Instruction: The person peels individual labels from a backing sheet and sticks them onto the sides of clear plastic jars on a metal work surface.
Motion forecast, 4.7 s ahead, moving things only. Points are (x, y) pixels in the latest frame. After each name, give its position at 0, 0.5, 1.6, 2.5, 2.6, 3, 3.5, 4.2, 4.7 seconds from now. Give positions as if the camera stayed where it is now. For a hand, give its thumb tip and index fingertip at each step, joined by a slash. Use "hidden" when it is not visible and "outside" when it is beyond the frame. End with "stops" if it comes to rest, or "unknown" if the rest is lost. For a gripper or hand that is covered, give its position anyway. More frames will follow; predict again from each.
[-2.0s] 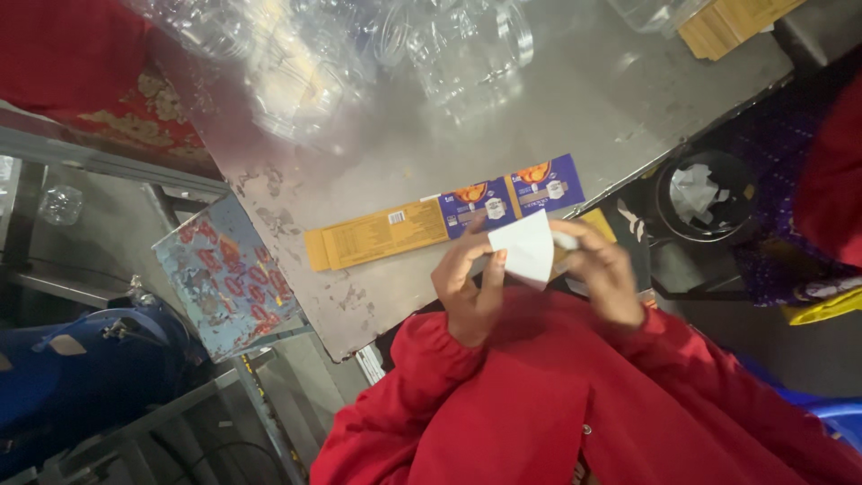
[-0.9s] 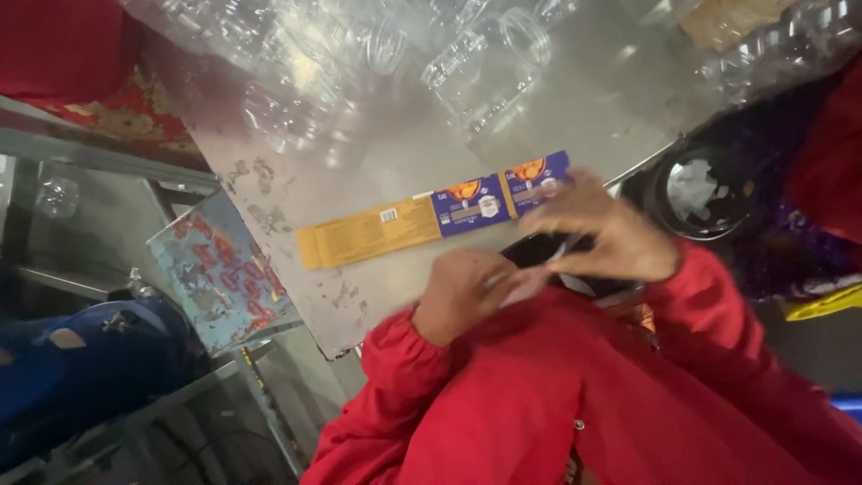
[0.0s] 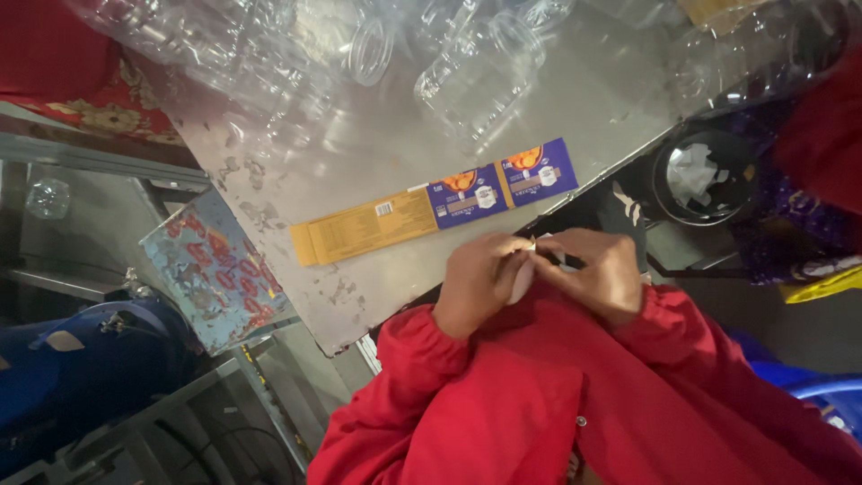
purple and yellow label: (523, 269) (530, 258) (585, 225) (669, 240) (657, 245) (653, 284) (543, 316) (577, 209) (592, 233)
clear plastic jar: hidden hidden (613, 97) (503, 229) (513, 238) (529, 285) (543, 302) (570, 201) (577, 234)
left hand: (524, 255)/(528, 246) (521, 248)/(526, 235) (568, 212)/(563, 192) (511, 244)/(458, 164) (514, 244)/(463, 155) (516, 284)/(517, 246) (515, 306)/(550, 246) (535, 210)/(520, 151) (558, 279)/(532, 192)
right hand: (538, 256)/(541, 242) (557, 244)/(558, 228) (567, 295)/(589, 282) (711, 225)/(706, 225) (697, 225)/(692, 220) (672, 255)/(675, 244) (634, 282)/(643, 256) (583, 285)/(558, 273) (586, 302)/(584, 300)

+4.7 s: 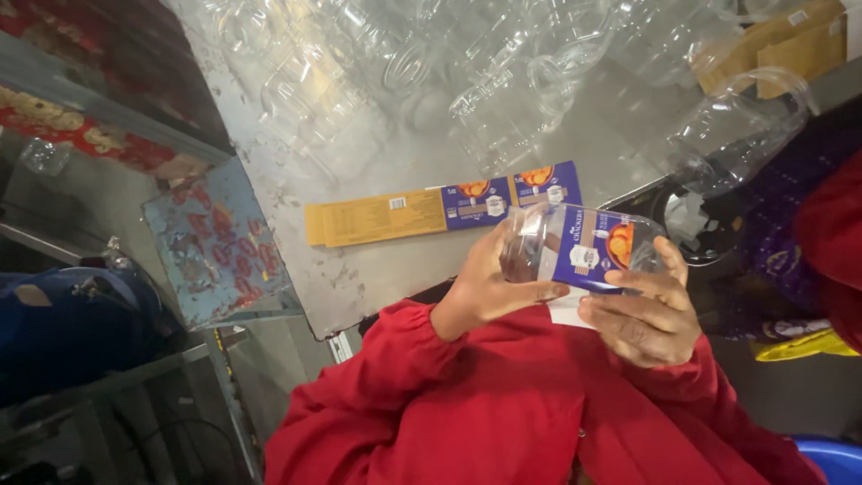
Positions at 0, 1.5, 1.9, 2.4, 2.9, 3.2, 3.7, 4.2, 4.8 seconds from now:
purple and yellow label: (594, 252) (520, 191) (459, 185) (394, 178) stops
clear plastic jar: (582, 249) (489, 196) (371, 152) stops
purple and yellow label: hidden (550, 253) (582, 229) (516, 254) (453, 272) (448, 295) (524, 276) (529, 245) (536, 220)
left hand: (560, 288)/(545, 205) (516, 243)/(465, 176) (453, 201)/(449, 161) (469, 252)/(464, 257) (514, 278)/(508, 274) (527, 279)/(529, 269) (519, 265)/(524, 260) (516, 246)/(519, 243) (509, 226)/(504, 211)
right hand: (581, 316)/(581, 311) (550, 273)/(550, 240) (593, 245)/(613, 192) (532, 271)/(532, 241) (551, 277)/(548, 277) (539, 274)/(540, 264) (568, 243)/(558, 241) (556, 222)/(546, 224) (573, 215)/(558, 222)

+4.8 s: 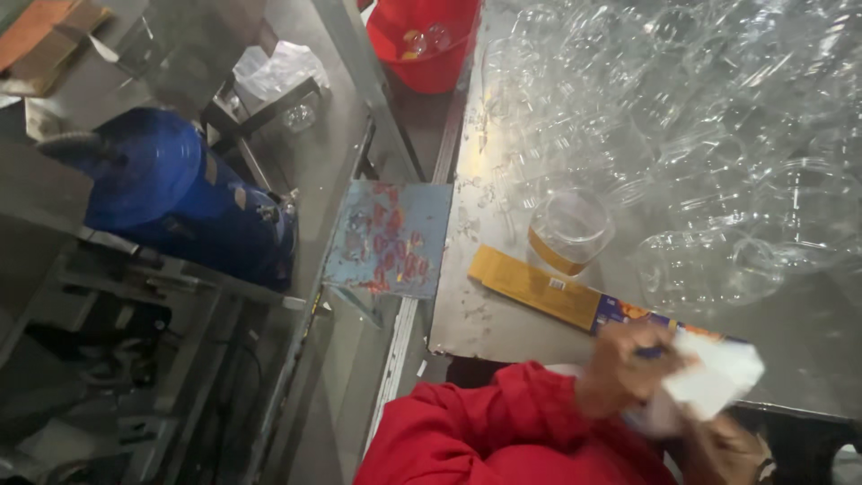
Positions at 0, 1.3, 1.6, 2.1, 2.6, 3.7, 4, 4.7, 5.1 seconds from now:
purple and yellow label: (707, 377) (664, 431) (663, 407) (673, 419) (751, 450) outside (687, 475) (754, 447) (773, 424)
clear plastic jar: (703, 269) (703, 269) (703, 269) (703, 269) (703, 269) (672, 414) (671, 439) (755, 442) (766, 413)
left hand: (686, 365)/(687, 350) (670, 419)/(664, 412) (654, 388)/(661, 384) (665, 374)/(661, 386) (750, 431)/(766, 403) (674, 413)/(676, 385) (658, 444)/(702, 428) (744, 409)/(763, 369) (744, 388)/(748, 349)
right hand: (746, 397)/(723, 395) (676, 424)/(678, 414) outside (851, 482)/(856, 479) (769, 465)/(772, 451) outside (713, 465)/(722, 464) outside/(802, 477) (703, 468)/(731, 483)

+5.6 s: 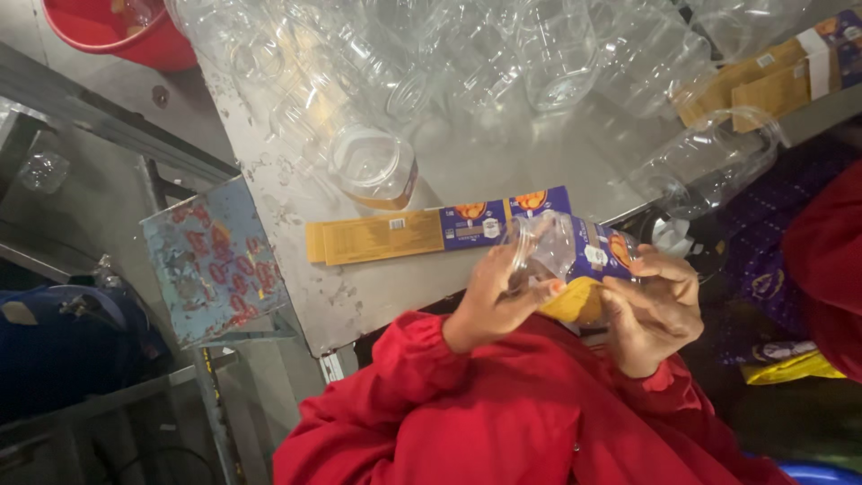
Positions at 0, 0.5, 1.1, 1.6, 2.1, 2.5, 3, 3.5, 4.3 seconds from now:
purple and yellow label: (593, 267) (532, 214) (476, 165) stops
clear plastic jar: (572, 263) (557, 250) (476, 135) stops
purple and yellow label: hidden hidden (447, 230) (445, 232) (607, 140) (553, 280) (549, 268) (561, 259) (545, 301)
left hand: (561, 289)/(549, 221) (590, 283)/(587, 244) (515, 252)/(510, 210) (508, 239)/(492, 238) (549, 282)/(545, 233) (542, 283)/(546, 278) (532, 263)/(526, 260) (547, 284)/(552, 269) (544, 293)/(548, 283)
right hand: (596, 295)/(613, 283) (611, 248)/(630, 209) (606, 261)/(601, 245) (562, 252)/(577, 219) (651, 259)/(646, 256) (561, 286)/(568, 266) (612, 256)/(605, 257) (577, 284)/(569, 283) (557, 294)/(563, 285)

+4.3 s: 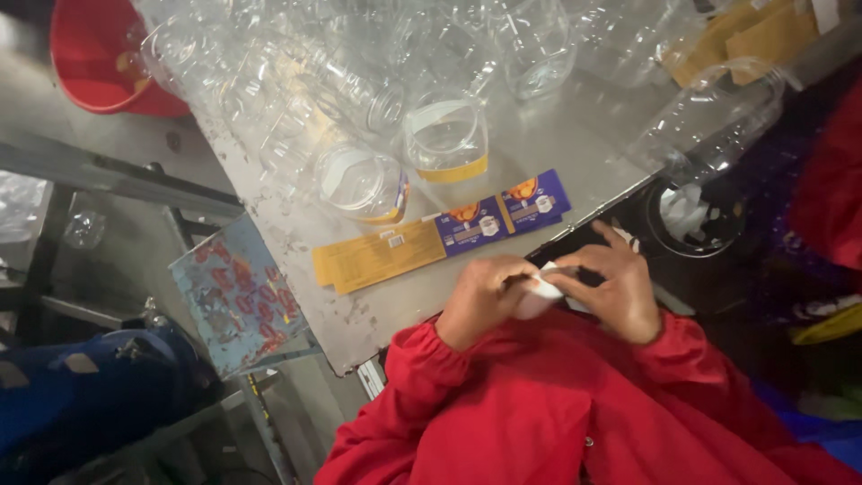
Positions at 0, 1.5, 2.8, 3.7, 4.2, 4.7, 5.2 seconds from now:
purple and yellow label: (539, 290) (508, 262) (662, 270) (585, 326) (578, 299) (583, 243) (577, 250)
clear plastic jar: (710, 124) (617, 106) (600, 116) (551, 291) (578, 292) (586, 236) (568, 246)
left hand: (535, 282)/(538, 272) (492, 249)/(494, 242) (592, 131)/(572, 51) (533, 302)/(560, 267) (544, 294)/(566, 231) (545, 247)/(537, 191) (550, 279)/(533, 208)
right hand: (553, 279)/(557, 270) (581, 155)/(629, 72) (684, 255)/(682, 243) (597, 295)/(596, 290) (621, 296)/(635, 283) (603, 290)/(609, 292) (570, 310)/(572, 299)

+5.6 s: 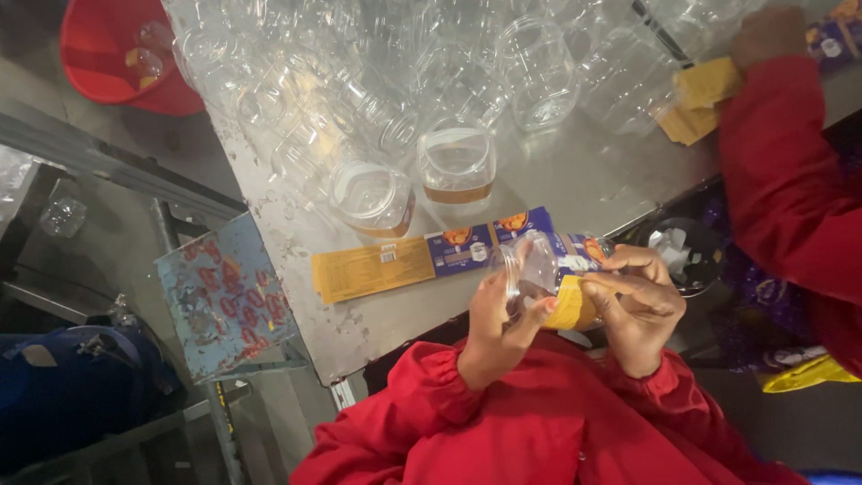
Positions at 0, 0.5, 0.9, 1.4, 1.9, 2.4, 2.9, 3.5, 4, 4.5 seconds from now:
clear plastic jar: (373, 199) (373, 199) (373, 199) (549, 224) hidden hidden hidden hidden hidden hidden
purple and yellow label: (458, 193) (458, 193) (513, 195) (593, 199) hidden hidden hidden hidden hidden hidden
clear plastic jar: (457, 166) (457, 166) (453, 156) (590, 205) hidden hidden hidden hidden hidden hidden
purple and yellow label: (576, 283) (475, 265) (438, 267) (559, 296) hidden hidden hidden hidden hidden hidden
clear plastic jar: (555, 276) (449, 248) (427, 239) (565, 279) hidden hidden hidden hidden hidden hidden
purple and yellow label: hidden hidden hidden hidden (435, 253) (435, 253) (435, 253) (430, 243) (666, 160) (507, 295)
left hand: (553, 300)/(529, 242) (501, 270)/(476, 233) (424, 264)/(402, 242) (422, 273)/(418, 261) (512, 259)/(499, 211) (493, 232)/(496, 223) (502, 262)/(492, 220) (494, 238)/(479, 240) (491, 244)/(482, 206) (506, 277)/(503, 275)
right hand: (579, 285)/(591, 268) (516, 237)/(524, 183) (416, 221)/(369, 165) (582, 267)/(580, 235) (577, 321)/(578, 296) (615, 283)/(614, 264) (564, 269)/(562, 258) (528, 230)/(534, 187) (759, 173)/(774, 167) (526, 271)/(520, 255)

